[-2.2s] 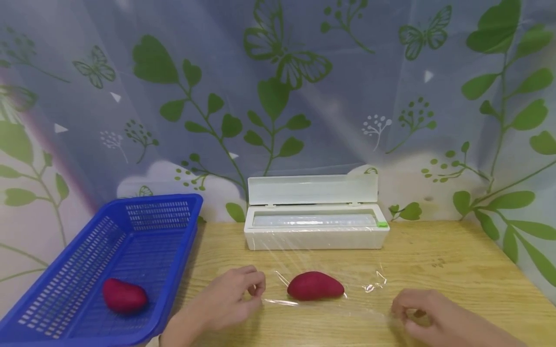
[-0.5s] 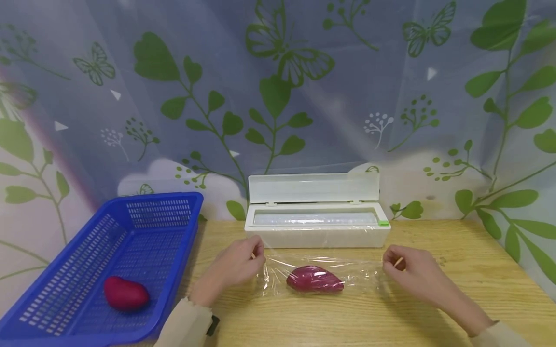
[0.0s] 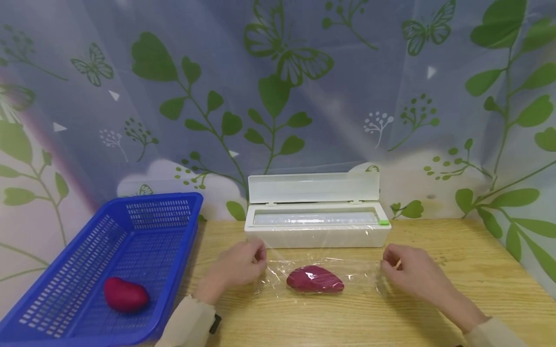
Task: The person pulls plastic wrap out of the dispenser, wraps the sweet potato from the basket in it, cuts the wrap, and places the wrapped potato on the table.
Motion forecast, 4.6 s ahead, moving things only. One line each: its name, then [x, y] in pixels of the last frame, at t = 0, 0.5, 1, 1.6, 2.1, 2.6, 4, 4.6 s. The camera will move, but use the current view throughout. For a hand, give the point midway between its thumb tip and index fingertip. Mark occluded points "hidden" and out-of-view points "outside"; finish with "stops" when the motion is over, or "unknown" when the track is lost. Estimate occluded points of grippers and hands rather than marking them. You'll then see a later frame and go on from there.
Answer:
long purple sweet potato: [314, 280] [314, 280] [315, 280] [315, 274] [314, 263] [315, 263] [322, 273] [322, 273]
sheet of clear plastic wrap: [323, 275] [318, 274] [317, 274] [315, 269] [315, 261] [320, 261] [336, 272] [336, 272]
left hand: [265, 258] [266, 250] [300, 271] [303, 268] [301, 255] [299, 256] [324, 234] [360, 221]
right hand: [378, 261] [346, 268] [331, 275] [327, 273] [328, 260] [343, 265] [369, 216] [370, 216]

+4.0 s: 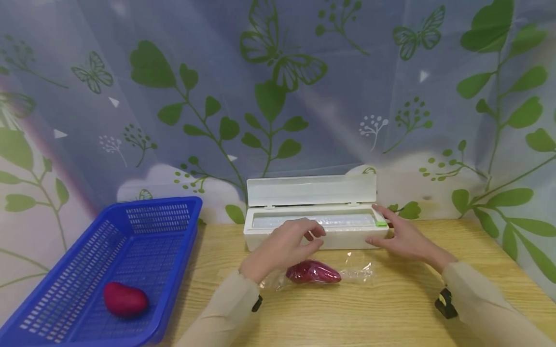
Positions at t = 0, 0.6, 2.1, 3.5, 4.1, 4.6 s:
left hand: [322, 236] [358, 223] [374, 223] [356, 223] [349, 222] [343, 223]

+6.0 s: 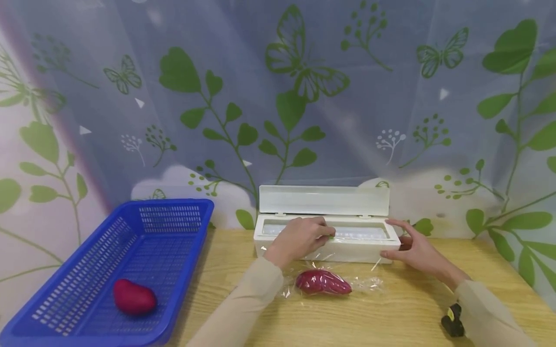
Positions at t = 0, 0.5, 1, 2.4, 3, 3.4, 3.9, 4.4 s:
left hand: [329, 235] [324, 235] [310, 233] [277, 233] [269, 232] [267, 232] [261, 231] [261, 232]

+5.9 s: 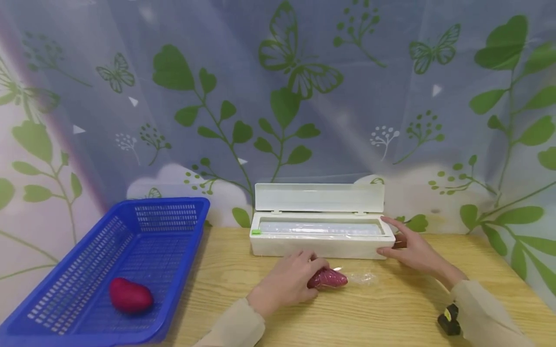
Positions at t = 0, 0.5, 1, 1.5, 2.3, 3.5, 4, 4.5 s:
long purple sweet potato: [324, 279] [326, 283] [328, 287] [330, 299] [330, 288] [327, 282] [327, 284] [324, 287]
sheet of clear plastic wrap: [333, 277] [331, 278] [333, 281] [337, 294] [335, 285] [328, 281] [327, 283] [322, 286]
left hand: [321, 274] [321, 279] [323, 284] [327, 292] [328, 282] [323, 272] [311, 266] [291, 271]
right hand: [376, 229] [375, 229] [383, 241] [380, 269] [360, 272] [334, 279] stops

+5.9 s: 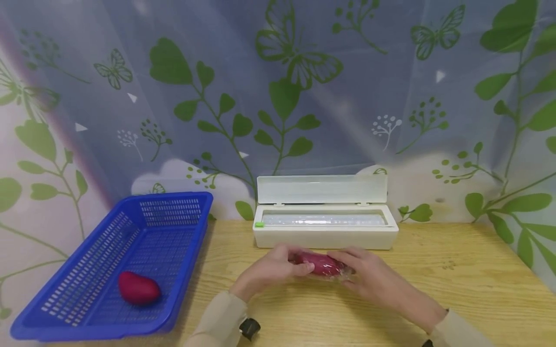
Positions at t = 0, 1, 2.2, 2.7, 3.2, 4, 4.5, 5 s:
long purple sweet potato: [320, 264] [324, 282] [326, 286] [327, 286] [336, 280] [416, 255] [456, 251] [474, 252]
sheet of clear plastic wrap: [324, 265] [325, 283] [326, 286] [327, 286] [336, 280] [416, 255] [456, 251] [474, 252]
left hand: [313, 259] [314, 277] [313, 281] [313, 282] [314, 265] [276, 233] stops
right hand: [332, 263] [336, 273] [328, 284] [325, 286] [332, 279] [407, 255] [446, 248] [464, 248]

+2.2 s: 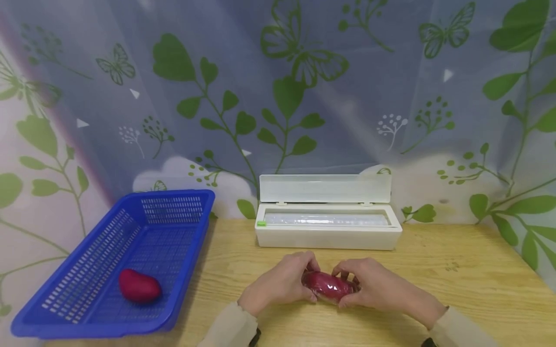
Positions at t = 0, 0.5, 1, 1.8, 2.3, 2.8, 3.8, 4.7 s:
long purple sweet potato: [329, 286] [330, 286] [339, 281] [420, 256] [460, 252] [479, 254] [486, 265] [491, 268]
sheet of clear plastic wrap: [329, 286] [330, 286] [339, 281] [420, 256] [460, 252] [479, 254] [487, 267] [493, 270]
left hand: [316, 281] [316, 282] [316, 265] [279, 232] [278, 232] [278, 232] [277, 223] [283, 218]
right hand: [330, 284] [328, 286] [335, 280] [411, 256] [450, 250] [468, 250] [477, 247] [371, 215]

